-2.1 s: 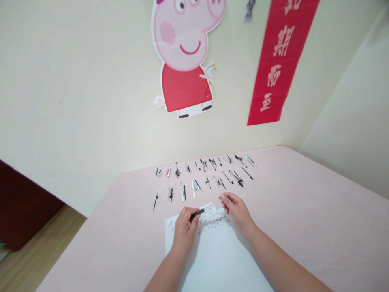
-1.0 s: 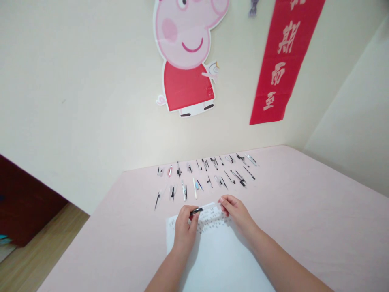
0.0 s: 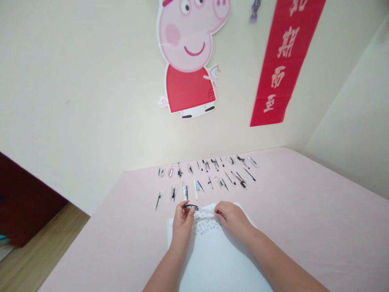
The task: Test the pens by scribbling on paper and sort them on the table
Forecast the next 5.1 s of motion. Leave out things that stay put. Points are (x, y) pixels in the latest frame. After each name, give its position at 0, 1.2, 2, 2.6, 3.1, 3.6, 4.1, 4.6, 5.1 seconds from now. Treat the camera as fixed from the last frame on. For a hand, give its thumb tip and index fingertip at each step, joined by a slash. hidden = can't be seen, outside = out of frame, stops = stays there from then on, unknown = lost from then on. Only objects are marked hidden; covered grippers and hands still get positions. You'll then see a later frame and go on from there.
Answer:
clear pen with black cap: (204, 210) (269, 179) (269, 179) (269, 178) (265, 174) stops
left hand: (193, 208)/(189, 202) (203, 218)/(205, 214) (202, 218)/(205, 214) (202, 218)/(205, 213) (202, 219)/(206, 215) stops
right hand: (218, 214)/(216, 216) (278, 188)/(278, 189) (280, 189)/(280, 189) (279, 188)/(278, 188) (266, 174)/(267, 172) (252, 162)/(251, 159) (247, 158)/(254, 158) (248, 158)/(252, 156) (249, 158)/(251, 155)

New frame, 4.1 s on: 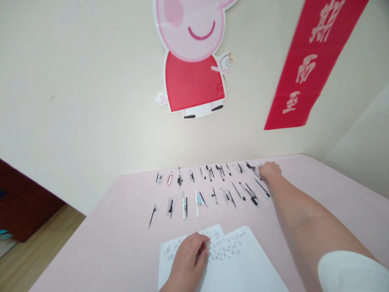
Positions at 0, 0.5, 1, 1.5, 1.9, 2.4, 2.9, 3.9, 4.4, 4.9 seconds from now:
white pen: hidden hidden hidden hidden hidden (219, 192) (222, 223) (228, 231) stops
left hand: (205, 249)/(210, 244) (206, 249)/(210, 244) (206, 249)/(210, 244) (206, 248)/(210, 243) (206, 248)/(210, 244) (207, 248)/(210, 246) (213, 257)/(218, 255) (213, 256)/(218, 255) (213, 257)/(218, 255) (210, 247)/(211, 244)

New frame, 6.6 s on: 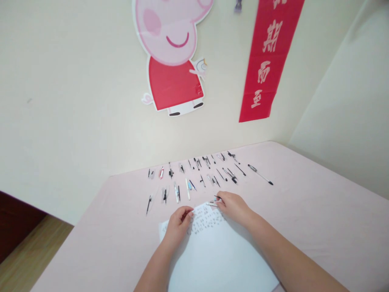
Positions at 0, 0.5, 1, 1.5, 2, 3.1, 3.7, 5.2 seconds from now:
white pen: (212, 204) (207, 200) (191, 207) (184, 204) (189, 195) (194, 197) (191, 195) (193, 198)
black pen refill: (218, 199) (213, 203) (209, 207) (210, 185) (212, 181) (203, 193) (215, 190) hidden
left hand: (192, 212)/(194, 212) (197, 214)/(198, 212) (188, 208)/(192, 205) (186, 205)/(188, 198) (191, 197)/(194, 192) (194, 201)/(198, 194) (191, 200)/(193, 192) (191, 201)/(194, 200)
right hand: (219, 202)/(218, 202) (212, 205)/(211, 203) (204, 206)/(199, 206) (210, 180)/(206, 187) (212, 177)/(208, 183) (198, 195)/(193, 193) (216, 193)/(212, 194) (203, 193)/(202, 194)

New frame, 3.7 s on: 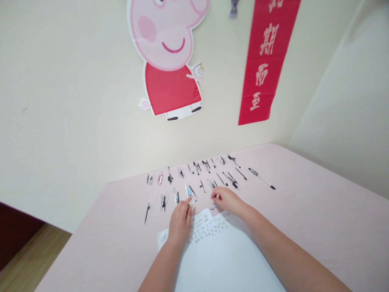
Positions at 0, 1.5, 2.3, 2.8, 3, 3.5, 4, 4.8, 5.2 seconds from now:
white pen: (191, 203) (193, 206) (194, 206) (196, 206) stops
left hand: (190, 208)/(193, 199) (191, 210)/(194, 208) (192, 211)/(196, 208) (192, 211)/(196, 209) stops
right hand: (216, 200)/(212, 201) (203, 201)/(202, 201) (202, 204)/(200, 203) (201, 206)/(199, 206) (201, 206)/(200, 207) (201, 204)/(203, 209) stops

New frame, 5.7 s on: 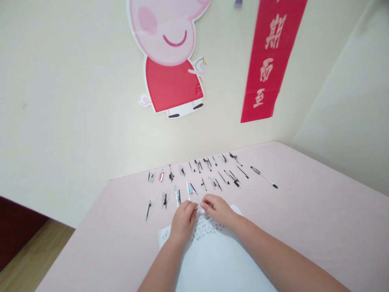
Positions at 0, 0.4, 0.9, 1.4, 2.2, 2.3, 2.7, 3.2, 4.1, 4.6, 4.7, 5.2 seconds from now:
white pen: (199, 205) (199, 205) (199, 205) (200, 205) (222, 208) (223, 207) (229, 202) (230, 210) (221, 197) (223, 202) stops
paper sheet with writing along the top: (222, 258) (222, 258) (222, 258) (222, 258) (222, 258) (228, 260) (231, 259) (233, 253) (257, 235) stops
paper sheet with rows of writing: (164, 237) (164, 237) (164, 237) (164, 237) (164, 237) (164, 237) (162, 236) (176, 260) (196, 259) stops
left hand: (195, 210)/(200, 208) (196, 209)/(199, 209) (195, 209)/(199, 209) (197, 211)/(199, 203) (194, 228)/(191, 226) (193, 234)/(191, 228) (191, 234)/(193, 232) (200, 217)/(201, 218) (202, 220)/(206, 215) stops
right hand: (202, 204)/(205, 209) (202, 203)/(205, 209) (202, 204)/(202, 206) (203, 205)/(206, 209) (223, 202)/(218, 199) (225, 200)/(219, 198) (228, 196)/(225, 194) (223, 198)/(223, 200) (211, 205)/(210, 207) (215, 209)/(213, 211) stops

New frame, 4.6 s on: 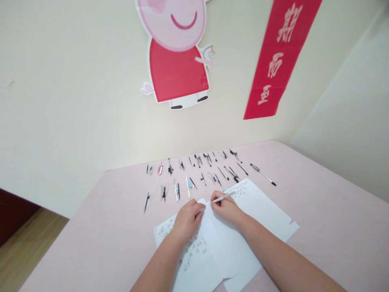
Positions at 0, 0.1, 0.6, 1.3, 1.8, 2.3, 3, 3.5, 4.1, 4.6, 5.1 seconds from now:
white pen: (222, 197) (222, 197) (221, 198) (221, 198) (223, 196) (222, 197) (222, 197) (222, 197) (237, 195) (234, 199) (228, 201)
paper sheet with writing along the top: (255, 229) (255, 229) (255, 229) (255, 229) (255, 229) (255, 229) (255, 229) (255, 229) (240, 234) (237, 238) (235, 238)
right hand: (214, 203)/(212, 205) (214, 204)/(213, 205) (213, 204)/(212, 206) (213, 205)/(212, 207) (215, 203)/(213, 204) (215, 204)/(213, 207) (215, 204)/(213, 206) (215, 205)/(213, 207) (226, 184)/(220, 182) (229, 188)/(223, 184) (226, 189)/(221, 186)

